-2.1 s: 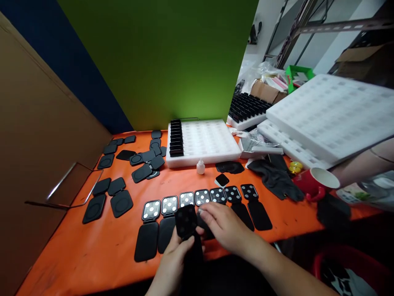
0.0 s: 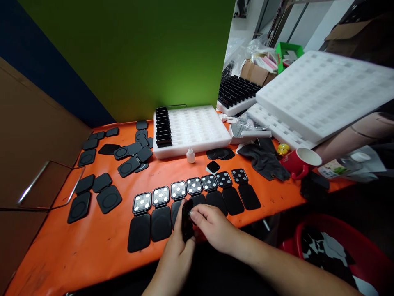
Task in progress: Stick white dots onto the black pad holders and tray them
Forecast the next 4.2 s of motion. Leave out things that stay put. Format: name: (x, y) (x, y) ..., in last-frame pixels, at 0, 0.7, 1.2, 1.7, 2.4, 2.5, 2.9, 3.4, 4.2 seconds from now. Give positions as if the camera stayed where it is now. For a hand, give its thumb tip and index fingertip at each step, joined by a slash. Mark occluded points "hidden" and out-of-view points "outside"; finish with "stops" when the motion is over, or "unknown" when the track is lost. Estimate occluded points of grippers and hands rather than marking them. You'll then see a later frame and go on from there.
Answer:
black hinged pad holder with white dots: (187, 224) (188, 226) (192, 232) (178, 232) (194, 252) (185, 245) (188, 248) (213, 241) (262, 187)
small metal tool: (191, 214) (191, 210) (202, 220) (200, 231) (206, 242) (207, 240) (210, 249) (233, 234) hidden
left hand: (189, 236)/(180, 205) (189, 236)/(187, 206) (189, 240)/(193, 213) (186, 226)/(186, 218) (188, 262)/(199, 235) (189, 248)/(194, 228) (193, 250)/(196, 231) (213, 241)/(217, 225) (258, 208)/(254, 186)
right hand: (193, 213)/(191, 224) (194, 212)/(193, 222) (192, 223)/(200, 231) (189, 218)/(186, 231) (196, 230)/(201, 241) (200, 225)/(199, 241) (201, 238)/(201, 244) (225, 220)/(228, 234) (267, 180)/(269, 187)

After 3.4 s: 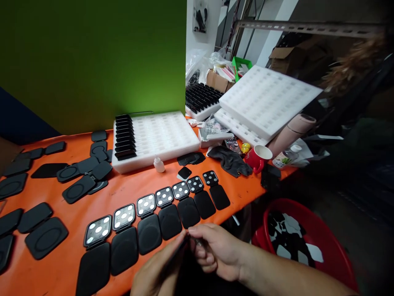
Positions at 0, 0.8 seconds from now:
black hinged pad holder with white dots: (179, 257) (230, 186)
left hand: (179, 256)/(182, 238) (227, 207)/(223, 186)
right hand: (191, 229)/(195, 244) (234, 179)/(236, 185)

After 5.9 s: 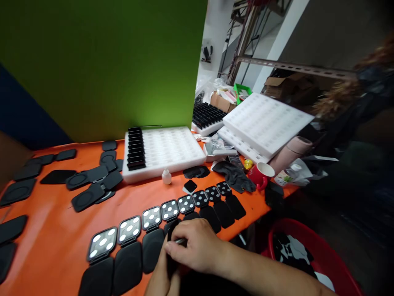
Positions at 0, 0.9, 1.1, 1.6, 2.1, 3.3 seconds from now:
black hinged pad holder with white dots: (172, 244) (170, 246) (166, 244) (172, 245) (178, 269) (164, 291)
small metal tool: (179, 242) (177, 248) (171, 244) (178, 252) (184, 243) (184, 270)
right hand: (167, 250)/(171, 248) (167, 250)/(173, 249) (166, 249)/(170, 249) (169, 260)/(177, 259) (180, 247)/(183, 252) (176, 253)/(176, 270)

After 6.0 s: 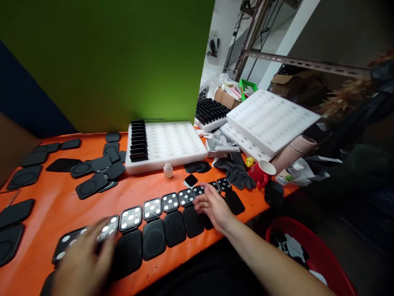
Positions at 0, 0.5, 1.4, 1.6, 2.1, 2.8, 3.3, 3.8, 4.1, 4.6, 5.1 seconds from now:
small white glue bottle: (168, 170) (185, 172) (236, 174) (236, 174) (236, 174) (239, 174) (237, 176) (227, 178) (226, 178) (225, 174) (212, 181)
right hand: (208, 186)/(200, 187) (187, 164)/(185, 165) (234, 168)/(231, 172) (234, 168)/(231, 172) (234, 168)/(231, 172) (238, 168)/(234, 172) (235, 170)/(233, 175) (225, 172)/(221, 178) (223, 173)/(221, 177) (222, 169)/(220, 173) (209, 176)/(207, 181)

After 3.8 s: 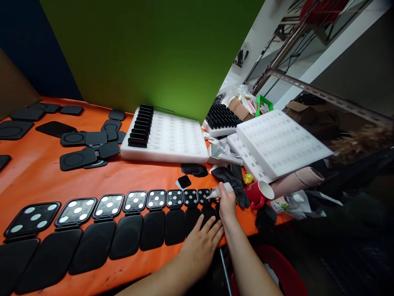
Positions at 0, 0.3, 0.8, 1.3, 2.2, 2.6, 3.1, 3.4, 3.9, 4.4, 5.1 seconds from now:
small white glue bottle: (222, 190) (222, 189) (221, 186) (207, 189) (202, 185) (188, 188) (187, 182) (179, 184) (170, 183) (157, 183) (145, 181)
left hand: (220, 251)/(226, 229) (220, 252)/(226, 229) (223, 255)/(227, 228) (196, 250)/(203, 231) (191, 252)/(199, 232) (191, 253)/(199, 231) (192, 252)/(199, 232) (186, 252)/(193, 233) (150, 249)/(163, 236) (151, 248)/(163, 237) (151, 252)/(163, 237)
right hand: (222, 183)/(216, 188) (220, 184)/(216, 187) (220, 179)/(217, 183) (205, 183)/(201, 187) (202, 178)/(198, 183) (186, 182)/(184, 186) (186, 175)/(183, 181) (179, 176)/(175, 183) (168, 177)/(168, 182) (157, 176)/(155, 182) (141, 175)/(142, 182)

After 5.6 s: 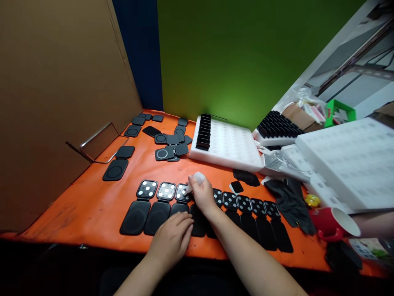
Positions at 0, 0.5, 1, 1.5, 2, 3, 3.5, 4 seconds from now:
small white glue bottle: (196, 180) (197, 175) (179, 176) (179, 172) (157, 173) (205, 167) (213, 163) (212, 164)
left hand: (190, 226)/(196, 221) (190, 225)/(196, 221) (174, 218)/(178, 216) (174, 218)/(179, 217) (158, 214)/(158, 220) (160, 214)/(159, 216) (161, 212)/(159, 212) unknown
right hand: (192, 176)/(191, 182) (192, 170)/(191, 175) (173, 173)/(173, 177) (173, 168)/(173, 173) (150, 171)/(153, 175) (207, 161)/(203, 163) (215, 156)/(210, 158) (237, 185)/(242, 184)

